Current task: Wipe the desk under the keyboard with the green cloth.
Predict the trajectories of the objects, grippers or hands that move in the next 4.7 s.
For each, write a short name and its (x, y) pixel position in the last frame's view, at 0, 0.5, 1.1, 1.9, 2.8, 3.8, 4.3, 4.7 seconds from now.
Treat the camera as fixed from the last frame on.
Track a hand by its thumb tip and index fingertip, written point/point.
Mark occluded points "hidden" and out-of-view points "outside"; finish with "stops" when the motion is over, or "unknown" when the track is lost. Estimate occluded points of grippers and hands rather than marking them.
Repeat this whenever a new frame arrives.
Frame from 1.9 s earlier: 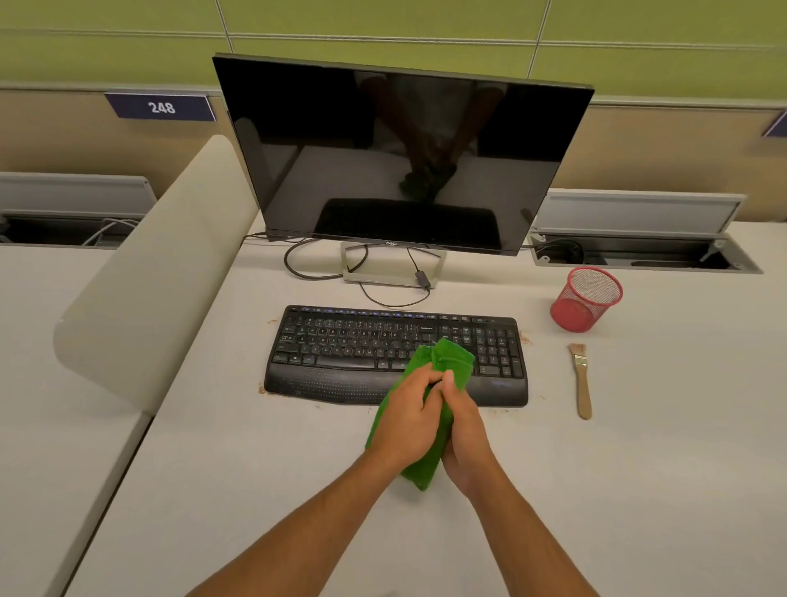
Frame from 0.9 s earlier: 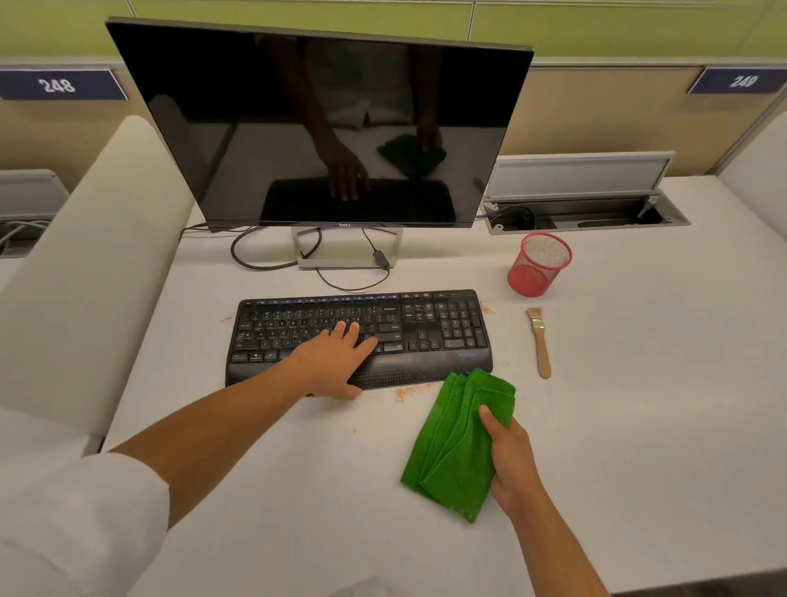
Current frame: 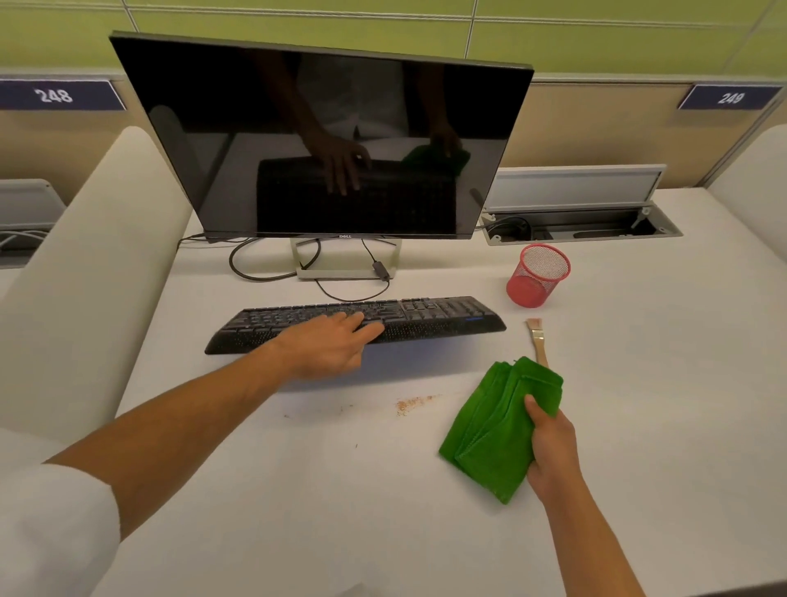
green cloth: (503, 426) (534, 396) (437, 399) (495, 330) (499, 384) (472, 343) (346, 367) (453, 380)
black keyboard with blue underside: (357, 325) (354, 294) (353, 286) stops
left hand: (358, 346)/(375, 325) (364, 304)/(369, 289) (358, 280)/(366, 268) (357, 268)/(361, 264) (359, 281)/(354, 270) stops
right hand: (526, 395)/(519, 388) (553, 359)/(552, 369) (433, 388)/(430, 374) (492, 324)/(486, 312) (506, 351)/(497, 341) (460, 326)/(460, 322) (340, 377)/(326, 357) (450, 347)/(438, 324)

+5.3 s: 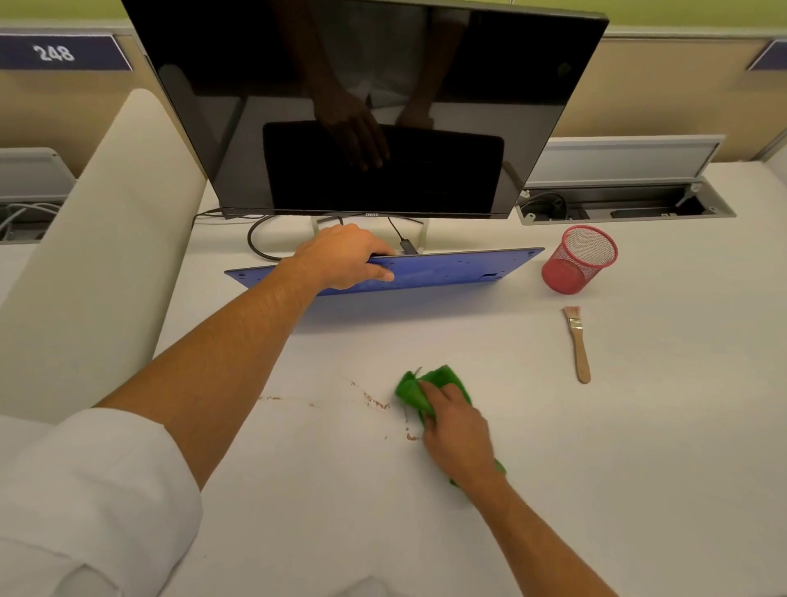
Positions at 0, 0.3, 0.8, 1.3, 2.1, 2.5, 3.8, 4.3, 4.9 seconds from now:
green cloth: (437, 404) (404, 413) (353, 385) (314, 322) (271, 366) (246, 392) (333, 385) (379, 385) (467, 404)
black keyboard with blue underside: (386, 271) (388, 268) (395, 258) (395, 252) (394, 251) (392, 251) (391, 268) (391, 296) (390, 321)
left hand: (393, 273)/(388, 256) (393, 271)/(382, 260) (384, 254)/(379, 253) (386, 249)/(382, 248) (386, 246)/(383, 247) (387, 243)/(381, 244) (388, 270)/(390, 262) (390, 320)/(396, 289) (395, 370)/(403, 323)
right hand: (429, 410)/(425, 376) (403, 382)/(393, 361) (344, 384)/(328, 365) (298, 325)/(286, 302) unknown

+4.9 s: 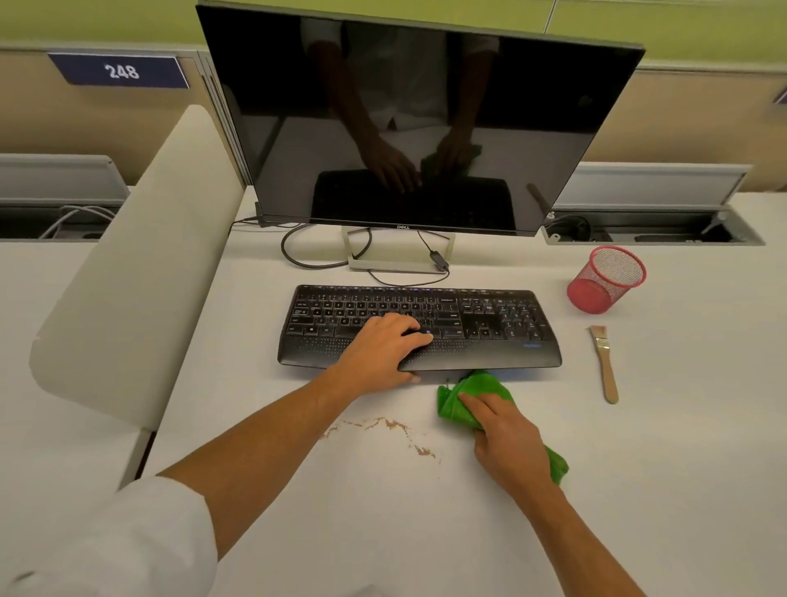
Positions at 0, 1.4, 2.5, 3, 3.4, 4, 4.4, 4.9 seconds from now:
green cloth: (492, 416) (526, 437) (438, 426) (326, 379) (318, 410) (388, 420) (407, 414) (475, 414)
left hand: (421, 378)/(430, 332) (301, 396)/(300, 380) (264, 475)/(254, 443) (262, 472)/(256, 439) (263, 472)/(257, 436) (269, 478)/(259, 441) (281, 514)/(267, 466) (281, 514)/(268, 465)
right hand: (481, 438)/(465, 403) (516, 432)/(514, 403) (442, 447)/(425, 418) (335, 385)/(311, 376) (314, 432)/(290, 425) (411, 422)/(376, 417) (410, 433)/(378, 420) (483, 424)/(461, 401)

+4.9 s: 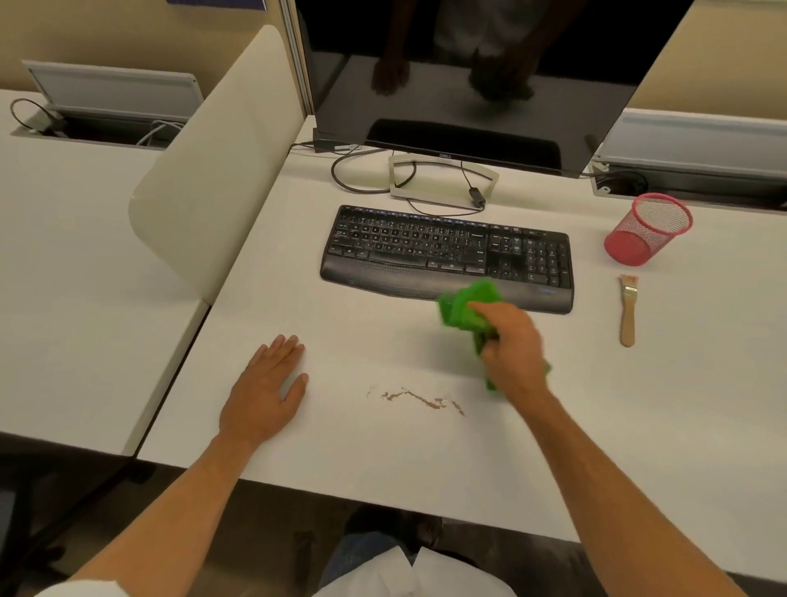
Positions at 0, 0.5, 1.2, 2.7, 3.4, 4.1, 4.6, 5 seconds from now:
green cloth: (483, 324) (491, 369) (358, 480) (333, 506) (357, 556) (457, 534) (536, 485) (640, 395)
left hand: (303, 375)/(298, 342) (302, 378)/(296, 342) (300, 396)/(302, 357) (302, 396)/(302, 356) (301, 396)/(301, 356) (302, 392)/(302, 356) (379, 378)/(377, 341) (457, 320)/(443, 291)
right hand: (489, 333)/(472, 311) (485, 374)/(479, 345) (372, 478)/(353, 444) (356, 510)/(321, 491) (372, 540)/(345, 520) (477, 471)/(498, 443) (545, 427)/(561, 409) (634, 361)/(646, 348)

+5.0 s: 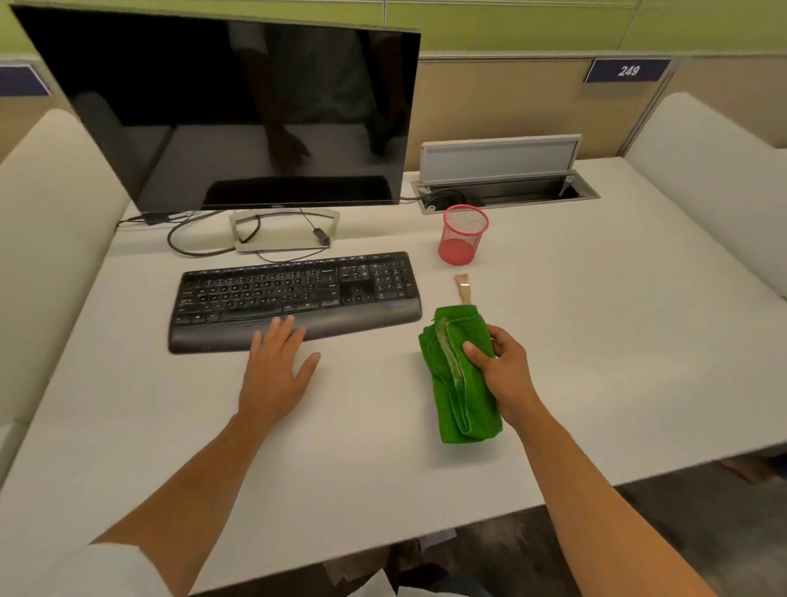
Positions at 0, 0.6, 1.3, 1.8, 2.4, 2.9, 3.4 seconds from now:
green cloth: (461, 373) (511, 297) (508, 295) stops
small wooden paintbrush: (465, 295) (465, 295) (465, 295) (465, 299) (473, 257) (483, 206) (471, 231)
left hand: (316, 355)/(302, 331) (344, 321)/(329, 298) stops
right hand: (464, 344)/(471, 331) (516, 283)/(523, 274) (519, 283)/(528, 272) (465, 309)/(476, 320) (485, 256)/(482, 266) (503, 202)/(498, 200) (476, 217)/(476, 216)

